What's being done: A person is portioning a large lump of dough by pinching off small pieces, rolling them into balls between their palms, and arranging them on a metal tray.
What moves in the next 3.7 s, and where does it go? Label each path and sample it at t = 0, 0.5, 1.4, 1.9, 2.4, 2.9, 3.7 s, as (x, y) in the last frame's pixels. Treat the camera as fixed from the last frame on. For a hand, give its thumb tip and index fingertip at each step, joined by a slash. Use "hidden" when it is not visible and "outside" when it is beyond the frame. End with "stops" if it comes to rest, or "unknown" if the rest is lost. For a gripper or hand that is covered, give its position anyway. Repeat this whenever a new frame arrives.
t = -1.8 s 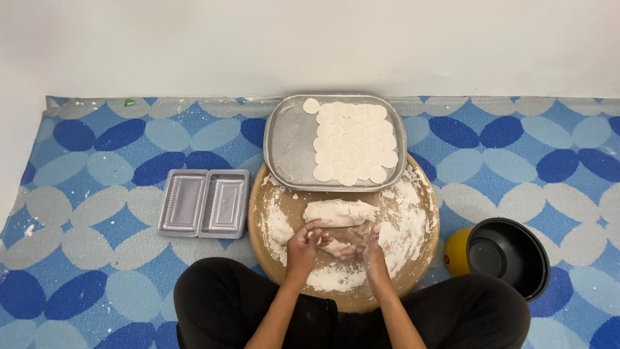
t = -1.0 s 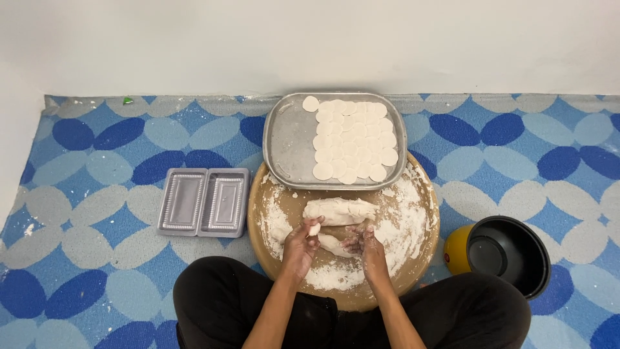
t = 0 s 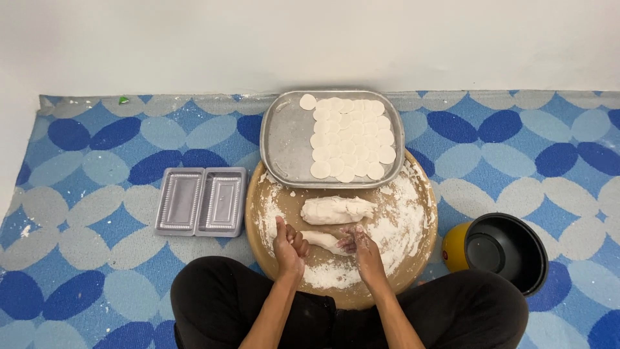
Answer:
small piece of white dough: (304, 233) (299, 236) (312, 236) (314, 241) (317, 247) (321, 254) hidden
left hand: (274, 220)/(286, 241) (288, 218)/(303, 235) (304, 223)/(313, 214) (287, 224)/(292, 244) (328, 239)/(313, 204) (285, 217)/(324, 195) (296, 228)/(356, 213)
right hand: (357, 232)/(343, 232) (354, 234)/(343, 232) (353, 234)/(340, 234) (352, 236)/(341, 234) (359, 232)/(346, 236) (341, 240)/(323, 200) (311, 231)/(337, 179)

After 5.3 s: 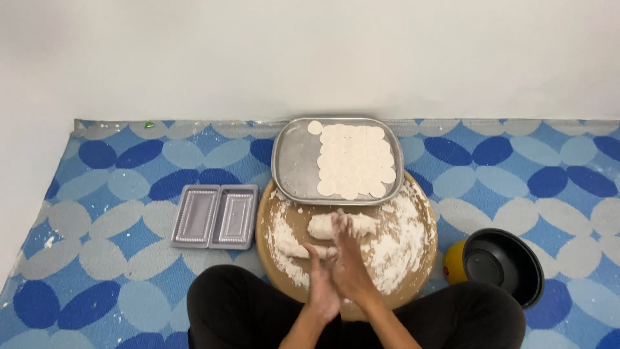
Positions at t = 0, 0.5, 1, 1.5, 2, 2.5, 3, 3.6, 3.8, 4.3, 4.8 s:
small piece of white dough: hidden hidden (317, 278) (332, 259) (338, 260) (331, 256) stops
left hand: (303, 249)/(338, 236) (318, 251)/(323, 229) (302, 246)/(332, 243) (337, 259)/(337, 241) (337, 264)/(337, 258) (329, 260)/(330, 250) (327, 259)/(327, 255) (332, 264)/(331, 252) (331, 265)/(330, 254) (331, 261)/(331, 257) (328, 260)/(327, 253)
right hand: (320, 244)/(329, 213) (310, 276)/(313, 233) (316, 261)/(311, 225) (348, 247)/(344, 223) (340, 273)/(343, 253) (342, 265)/(338, 253) (335, 265)/(336, 256) (337, 264)/(335, 254) (335, 263)/(337, 255) (337, 259)/(335, 253) (334, 268)/(336, 250)

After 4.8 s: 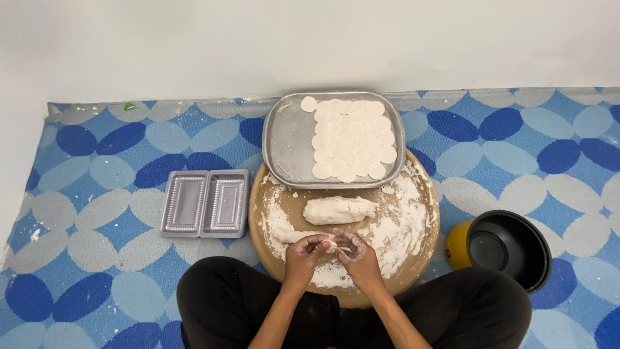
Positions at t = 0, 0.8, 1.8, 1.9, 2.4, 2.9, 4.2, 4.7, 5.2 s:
left hand: (328, 245)/(327, 238) (330, 248)/(329, 242) (329, 247)/(331, 245) (327, 245)/(331, 246) (334, 250)/(333, 244) (330, 250)/(334, 247) (338, 253)/(332, 240) (327, 244)/(325, 240) (329, 248)/(327, 250)

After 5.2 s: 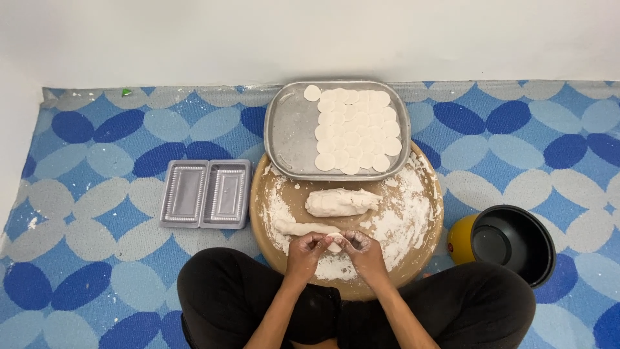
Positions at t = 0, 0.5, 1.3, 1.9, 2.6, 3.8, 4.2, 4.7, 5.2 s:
left hand: (331, 240)/(330, 242) (333, 238)/(331, 229) (333, 240)/(332, 236) (333, 241)/(334, 239) (337, 242)/(335, 237) (336, 241)/(334, 237) (330, 236)/(330, 234) (335, 242)/(329, 226) (335, 240)/(328, 225)

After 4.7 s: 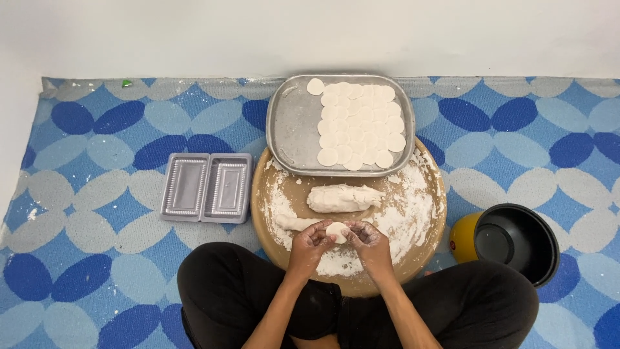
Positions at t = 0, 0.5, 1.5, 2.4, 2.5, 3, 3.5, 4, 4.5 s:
left hand: (336, 240)/(330, 223) (336, 238)/(329, 222) (334, 236)/(335, 230) (334, 237)/(331, 228) (332, 237)/(330, 230) (335, 236)/(335, 233) (335, 236)/(335, 238) (335, 238)/(331, 230) (336, 238)/(333, 229)

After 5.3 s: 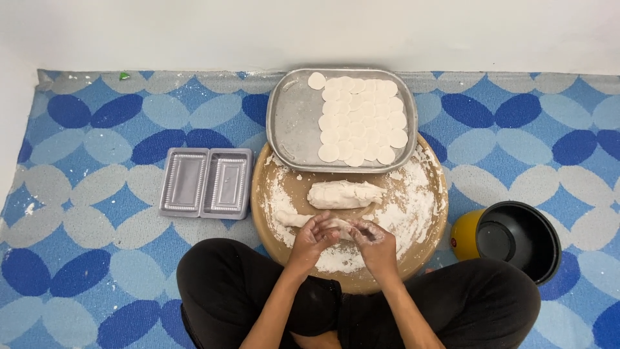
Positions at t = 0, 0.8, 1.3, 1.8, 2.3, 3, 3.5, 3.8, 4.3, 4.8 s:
left hand: (337, 233)/(331, 221) (337, 235)/(341, 236) (336, 232)/(340, 230) (338, 235)/(335, 231) (344, 240)/(339, 233) (334, 236)/(328, 223) (338, 235)/(328, 220) (337, 235)/(333, 229) (337, 234)/(337, 232) (332, 231)/(327, 219)

